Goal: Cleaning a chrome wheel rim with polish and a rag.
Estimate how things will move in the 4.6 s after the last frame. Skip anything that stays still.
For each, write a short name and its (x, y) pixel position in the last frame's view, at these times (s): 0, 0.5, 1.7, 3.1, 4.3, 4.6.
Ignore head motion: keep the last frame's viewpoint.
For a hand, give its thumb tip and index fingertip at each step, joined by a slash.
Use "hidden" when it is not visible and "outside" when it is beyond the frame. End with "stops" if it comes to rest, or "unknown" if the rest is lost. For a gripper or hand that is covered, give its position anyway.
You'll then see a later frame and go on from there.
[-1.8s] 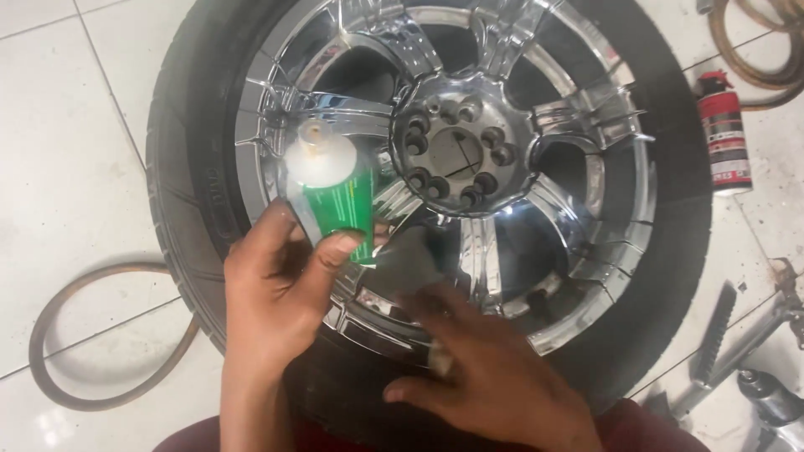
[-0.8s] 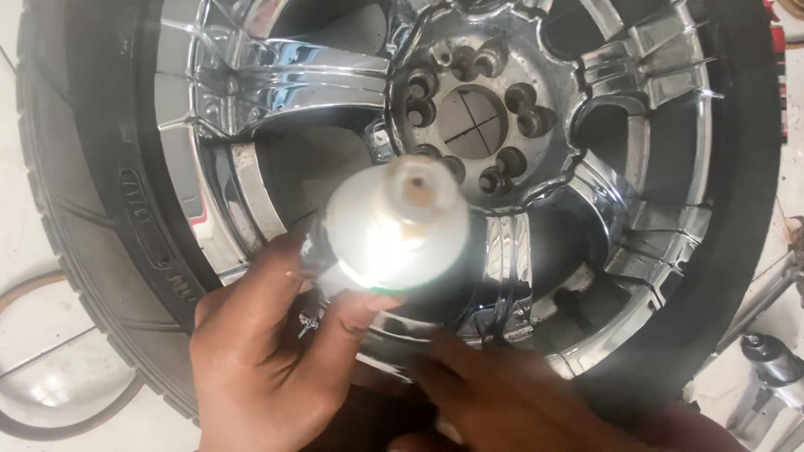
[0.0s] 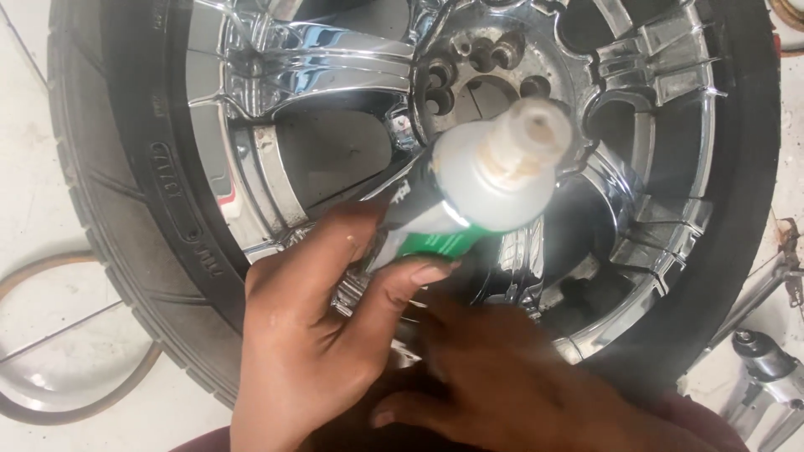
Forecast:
green and white polish tube: (450, 201) (451, 191) (419, 156) (403, 163) (403, 144) (417, 151)
small dirty beige rag: hidden (446, 366) (412, 349) hidden (390, 361) hidden
left hand: (433, 262)/(402, 220) (435, 260)/(407, 220) (416, 240)/(403, 197) (402, 247)/(389, 211) (400, 234)/(383, 203) (402, 246)/(393, 197)
right hand: (395, 418)/(389, 339) (398, 427)/(415, 353) (387, 405)/(397, 321) (324, 432)/(377, 327) (392, 408)/(417, 337) (335, 373)/(358, 335)

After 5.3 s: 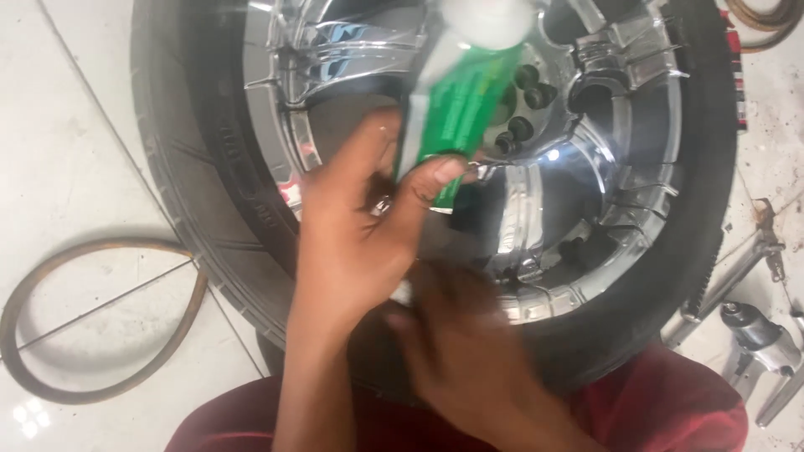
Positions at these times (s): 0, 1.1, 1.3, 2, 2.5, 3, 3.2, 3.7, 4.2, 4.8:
green and white polish tube: (460, 94) (229, 101) (229, 99) (230, 132) (234, 87) (257, 76) (246, 60) (289, 92) (429, 143) (426, 177)
small dirty beige rag: hidden hidden hidden (402, 329) (421, 308) (421, 259) (470, 296) (469, 298) (512, 305) (525, 213)
left hand: (450, 164)/(437, 126) (296, 158)/(244, 115) (299, 158)/(246, 117) (287, 149)/(215, 122) (310, 125)/(254, 78) (329, 124)/(302, 97) (325, 121)/(295, 87) (335, 150)/(317, 122) (425, 171)/(417, 131) (424, 202)/(437, 139)
right hand: (396, 316)/(402, 274) (449, 310)/(439, 274) (403, 300)/(394, 258) (388, 330)/(404, 280) (431, 324)/(427, 285) (448, 301)/(422, 263) (480, 332)/(464, 289) (427, 376)/(459, 295) (515, 321)/(510, 297) (444, 212)/(516, 129)

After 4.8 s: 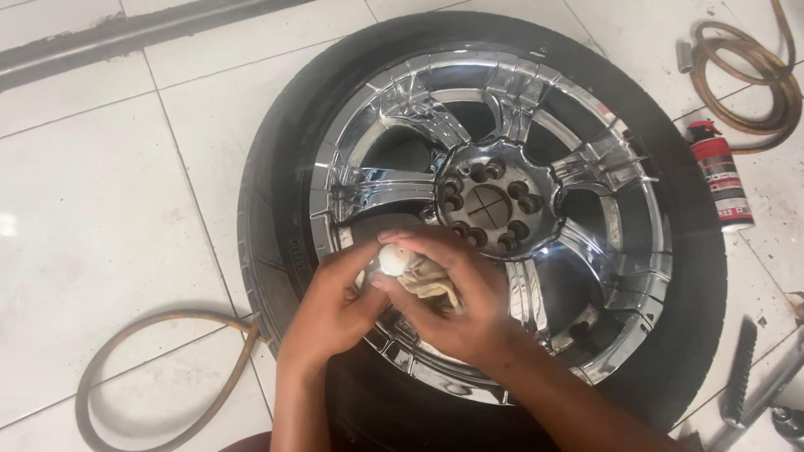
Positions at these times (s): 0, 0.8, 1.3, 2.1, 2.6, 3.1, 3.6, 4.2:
green and white polish tube: (391, 262) (400, 269) (326, 229) (262, 239) (259, 242) (247, 242) (237, 243) (227, 248)
small dirty beige rag: (431, 284) (436, 288) (467, 262) (374, 297) (372, 275) (369, 252) (373, 228) hidden
left hand: (391, 281)/(398, 236) (397, 289)/(405, 262) (362, 249)/(369, 230) (301, 240)/(305, 220) (300, 245)/(303, 224) (297, 238)/(296, 217) (293, 241)/(292, 220) (285, 244)/(284, 223)
right hand: (383, 285)/(410, 231) (392, 295)/(411, 248) (427, 266)/(431, 215) (383, 309)/(377, 298) (362, 281)/(353, 254) (353, 255)/(336, 231) (352, 239)/(355, 216) (361, 257)/(348, 223)

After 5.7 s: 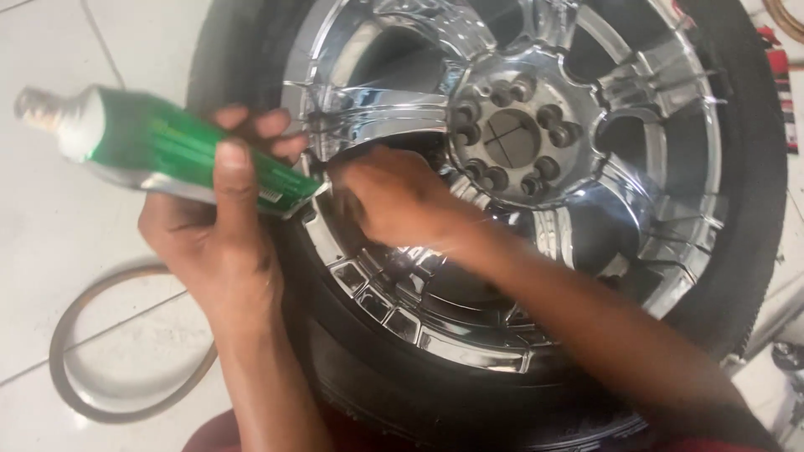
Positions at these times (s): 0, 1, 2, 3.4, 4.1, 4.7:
green and white polish tube: (170, 151) (197, 148) (167, 160) (131, 157) (119, 150) (142, 155)
left hand: (236, 147)/(239, 122) (254, 140)/(261, 114) (230, 141)/(233, 114) (192, 136)/(199, 116) (181, 134)/(189, 106) (195, 140)/(200, 111)
right hand: (359, 212)/(353, 206) (354, 219)/(344, 209) (340, 198)/(335, 194) (355, 199)/(329, 158) (349, 213)/(351, 205) (362, 200)/(350, 186)

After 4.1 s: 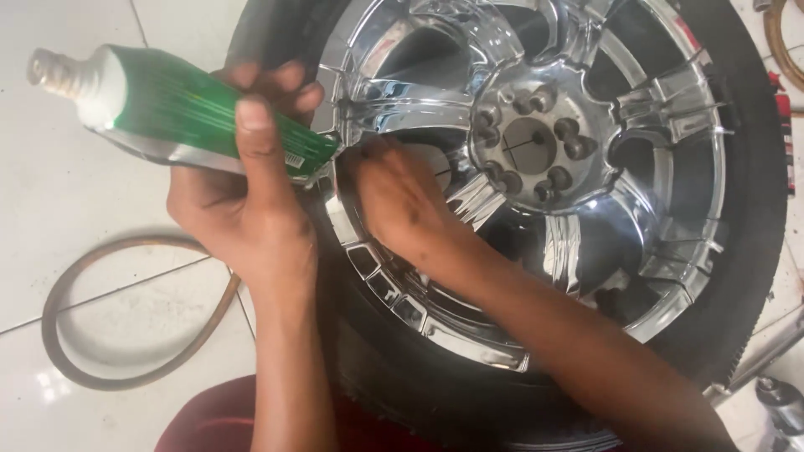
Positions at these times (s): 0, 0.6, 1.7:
green and white polish tube: (182, 113) (203, 120) (202, 106)
left hand: (248, 104)/(252, 79) (261, 112)/(262, 84) (272, 109)/(275, 83)
right hand: (370, 207)/(373, 200) (386, 196)/(375, 181) (376, 204)/(360, 194)

